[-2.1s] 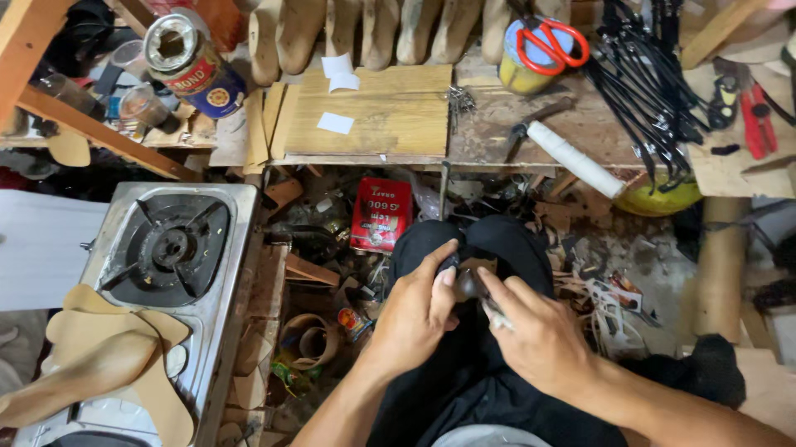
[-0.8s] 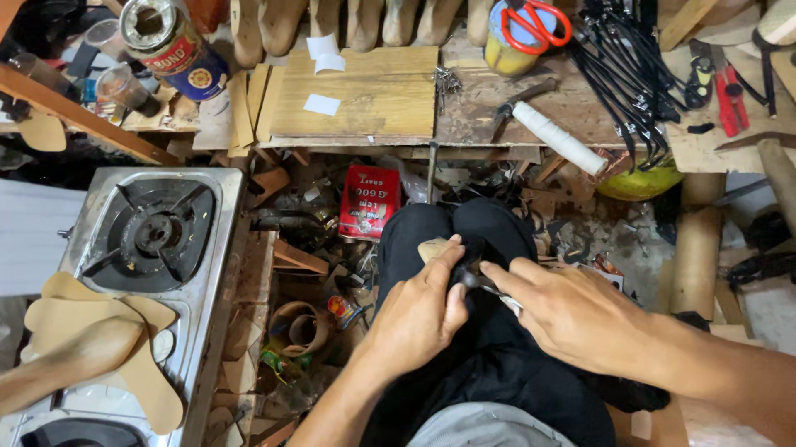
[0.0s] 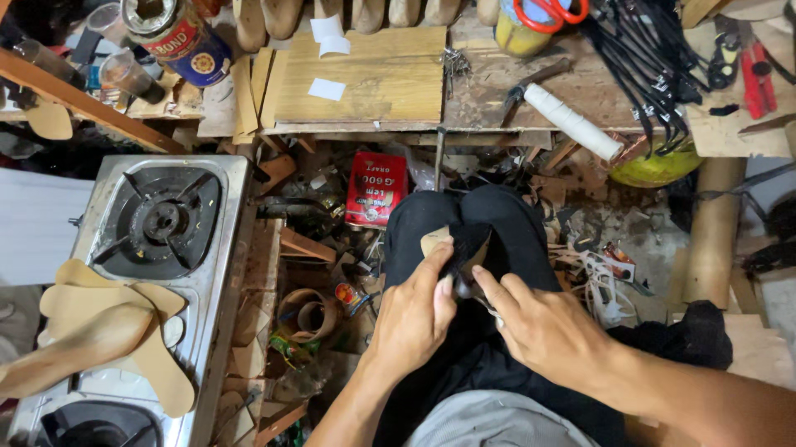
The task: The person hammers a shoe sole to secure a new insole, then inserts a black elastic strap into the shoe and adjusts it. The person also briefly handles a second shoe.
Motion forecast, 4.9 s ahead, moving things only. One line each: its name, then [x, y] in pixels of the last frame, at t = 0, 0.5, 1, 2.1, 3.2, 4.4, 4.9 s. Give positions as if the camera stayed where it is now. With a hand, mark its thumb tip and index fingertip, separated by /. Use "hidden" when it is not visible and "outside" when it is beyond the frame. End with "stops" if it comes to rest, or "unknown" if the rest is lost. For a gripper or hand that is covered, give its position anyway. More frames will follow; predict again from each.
black woven shoe on a wooden last: [460, 258] [459, 259] [457, 253] [457, 252] [456, 248] [449, 243] [428, 290]
lasting pliers with white-wrapped handles: [488, 305] [495, 321] [486, 296] [503, 309] [473, 302] [483, 283] [481, 337]
left hand: [447, 284]/[444, 245] [445, 295]/[440, 255] [437, 279]/[438, 238] [447, 304]/[448, 265] [429, 284]/[431, 248] [412, 264]/[411, 233] [402, 255]/[410, 247]
right hand: [506, 325]/[482, 271] [491, 332]/[478, 330] [470, 307]/[466, 303] [499, 315]/[490, 320] [473, 317]/[474, 316] [463, 287]/[457, 287] [492, 312]/[492, 288]

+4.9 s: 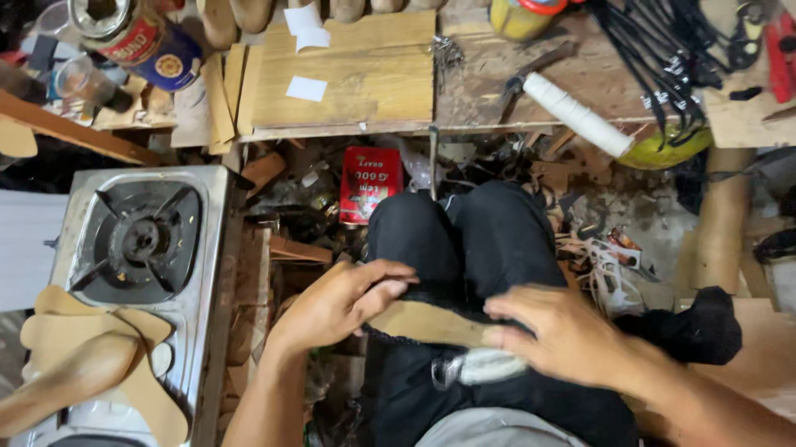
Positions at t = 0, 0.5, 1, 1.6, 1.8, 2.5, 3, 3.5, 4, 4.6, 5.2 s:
black woven shoe on a wooden last: [429, 320] [488, 280] [478, 281] [480, 284] [482, 283] [485, 285] [482, 288] [484, 286] [482, 284] [478, 283] [470, 283]
hammer with white-wrapped handle: [561, 104] [560, 103] [602, 291] [700, 294] [604, 264] [726, 265] [536, 228] [557, 235] [636, 258] [582, 111] [585, 114]
left hand: [398, 285]/[408, 273] [503, 200]/[501, 195] [495, 202]/[498, 199] [458, 188]/[494, 209] [459, 182]/[498, 206] [462, 189]/[498, 210] [458, 187]/[498, 204] [459, 186]/[497, 195] [457, 185]/[495, 190] [457, 181]/[491, 200] [445, 215]/[462, 218]
right hand: [501, 341]/[500, 312] [548, 123]/[556, 85] [551, 295]/[563, 276] [651, 312]/[655, 273] [537, 279]/[540, 261] [676, 289]/[697, 238] [526, 252]/[536, 223] [556, 267]/[559, 234] [622, 281]/[630, 231] [585, 139]/[595, 96] [511, 401]/[489, 362]

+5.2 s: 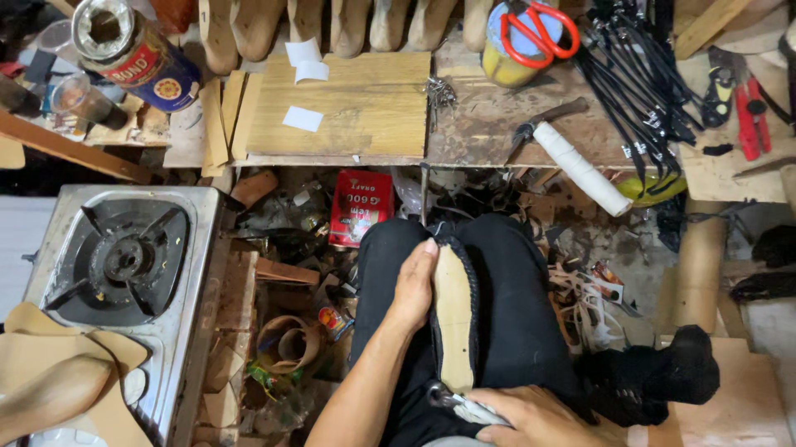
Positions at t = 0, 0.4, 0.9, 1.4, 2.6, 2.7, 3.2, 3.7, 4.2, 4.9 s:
black woven shoe on a wooden last: [454, 313] [422, 287] [477, 320] [463, 335] [459, 343] [456, 341] [453, 341] [453, 340] [444, 360] [462, 339]
lasting pliers with white-wrapped handles: [470, 409] [523, 400] [529, 409] [545, 430] [545, 430] [545, 430] [545, 430] [526, 417] [518, 410] [584, 411]
left hand: [432, 244]/[449, 247] [367, 211]/[418, 220] [410, 223]/[454, 208] [411, 224]/[450, 234] [465, 389]/[459, 286] [462, 383]/[450, 286] [464, 377]/[455, 284] [460, 359]/[461, 295] [467, 388]/[431, 304] [473, 333]/[461, 270]
right hand: [491, 435]/[470, 393] [544, 401]/[533, 373] [501, 385]/[520, 338] [477, 427]/[509, 365] [461, 391]/[468, 293] [467, 376]/[467, 299] [469, 369]/[463, 307] [469, 355]/[467, 312] [527, 445]/[529, 384] [575, 410]/[588, 352]

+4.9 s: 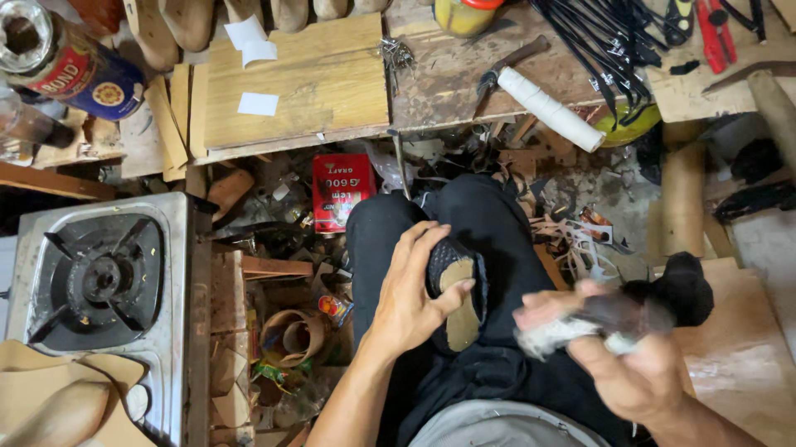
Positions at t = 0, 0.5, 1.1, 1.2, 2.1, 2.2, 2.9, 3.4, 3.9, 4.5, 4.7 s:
black woven shoe on a wooden last: [456, 296] [465, 288] [439, 290] [438, 288] [434, 288] [439, 286] [456, 276] [453, 314] [453, 304] [454, 298] [455, 296]
lasting pliers with white-wrapped handles: [575, 328] [520, 317] [489, 287] [506, 242] [449, 267] [476, 288] [504, 303] [495, 346] [496, 332] [485, 308] [479, 307]
left hand: [466, 288]/[444, 227] [474, 295]/[455, 236] [441, 266]/[412, 217] [440, 265]/[411, 215] [441, 273]/[407, 222] [449, 279]/[417, 226] [470, 294]/[451, 237] [471, 327]/[422, 263] [467, 323]/[455, 265] [451, 302]/[443, 241] [447, 296]/[447, 241]
right hand: [574, 340]/[578, 280] [516, 324]/[492, 306] [485, 289]/[476, 260] [510, 255]/[511, 237] [475, 268]/[462, 269] [493, 296]/[486, 299] [497, 307]/[487, 294] [498, 352]/[497, 321] [506, 352]/[495, 325] [487, 314]/[484, 301] [479, 311]/[477, 295]

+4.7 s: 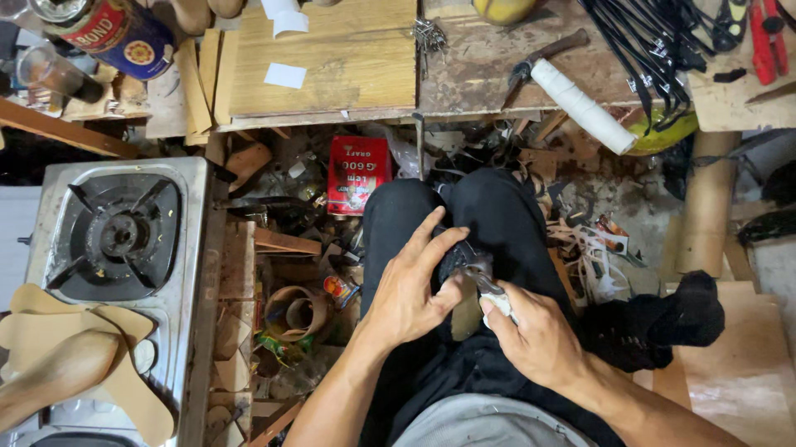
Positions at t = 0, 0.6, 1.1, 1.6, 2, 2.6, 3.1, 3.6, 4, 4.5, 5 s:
black woven shoe on a wooden last: [465, 286] [473, 291] [475, 297] [467, 301] [464, 297] [478, 323] [496, 397] [519, 360] [544, 306] [443, 249] [432, 242]
lasting pliers with white-wrapped handles: [493, 296] [505, 292] [510, 294] [501, 299] [480, 276] [552, 312] [564, 374] [582, 362] [677, 307] [499, 320] [486, 317]
left hand: [456, 285]/[463, 230] [453, 279]/[467, 233] [462, 286]/[475, 237] [461, 259]/[461, 233] [448, 277]/[454, 224] [459, 332]/[462, 268] [474, 399]/[483, 357] [508, 343]/[515, 307] [431, 279]/[444, 260] [376, 183]/[406, 161] [372, 179]/[408, 163]
right hand: [488, 303]/[487, 287] [501, 309]/[501, 299] [518, 314]/[521, 310] [503, 310]/[495, 289] [487, 287]/[492, 278] [533, 326]/[528, 317] [537, 386]/[533, 372] [544, 383]/[563, 338] [639, 305]/[639, 284] [473, 320]/[494, 298] [465, 314]/[484, 291]

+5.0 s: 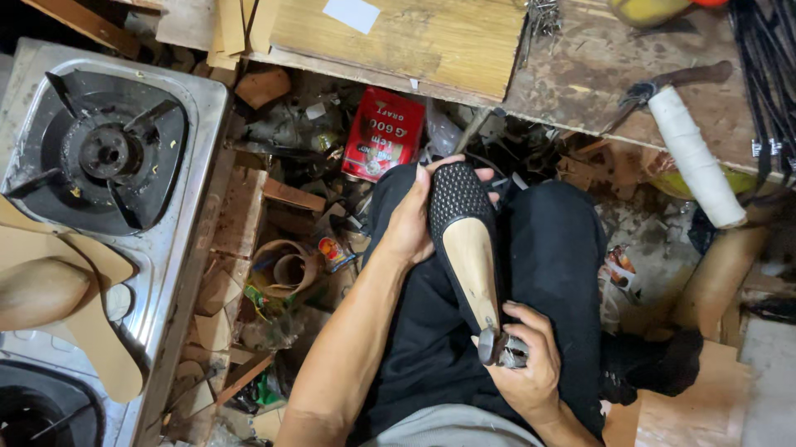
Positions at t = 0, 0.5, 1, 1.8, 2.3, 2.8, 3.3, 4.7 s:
black woven shoe on a wooden last: [468, 255] [492, 248] [479, 258] [514, 268] [507, 275] [483, 276] [482, 297] [427, 262]
lasting pliers with white-wrapped handles: [504, 350] [554, 327] [552, 340] [572, 299] [556, 303] [543, 343] hidden hidden
left hand: [421, 166]/[464, 157] [407, 165]/[460, 144] [439, 185]/[454, 155] [471, 209]/[505, 219] [473, 208]/[506, 223] [455, 203]/[487, 200] [462, 217]/[493, 180] [398, 185]/[439, 168]
right hand: [480, 337]/[510, 324] [512, 327]/[539, 307] [516, 344]/[549, 314] [517, 305]/[553, 277] [507, 308]/[544, 283] [520, 351]/[536, 321] [541, 388]/[533, 336] [421, 317]/[453, 248]

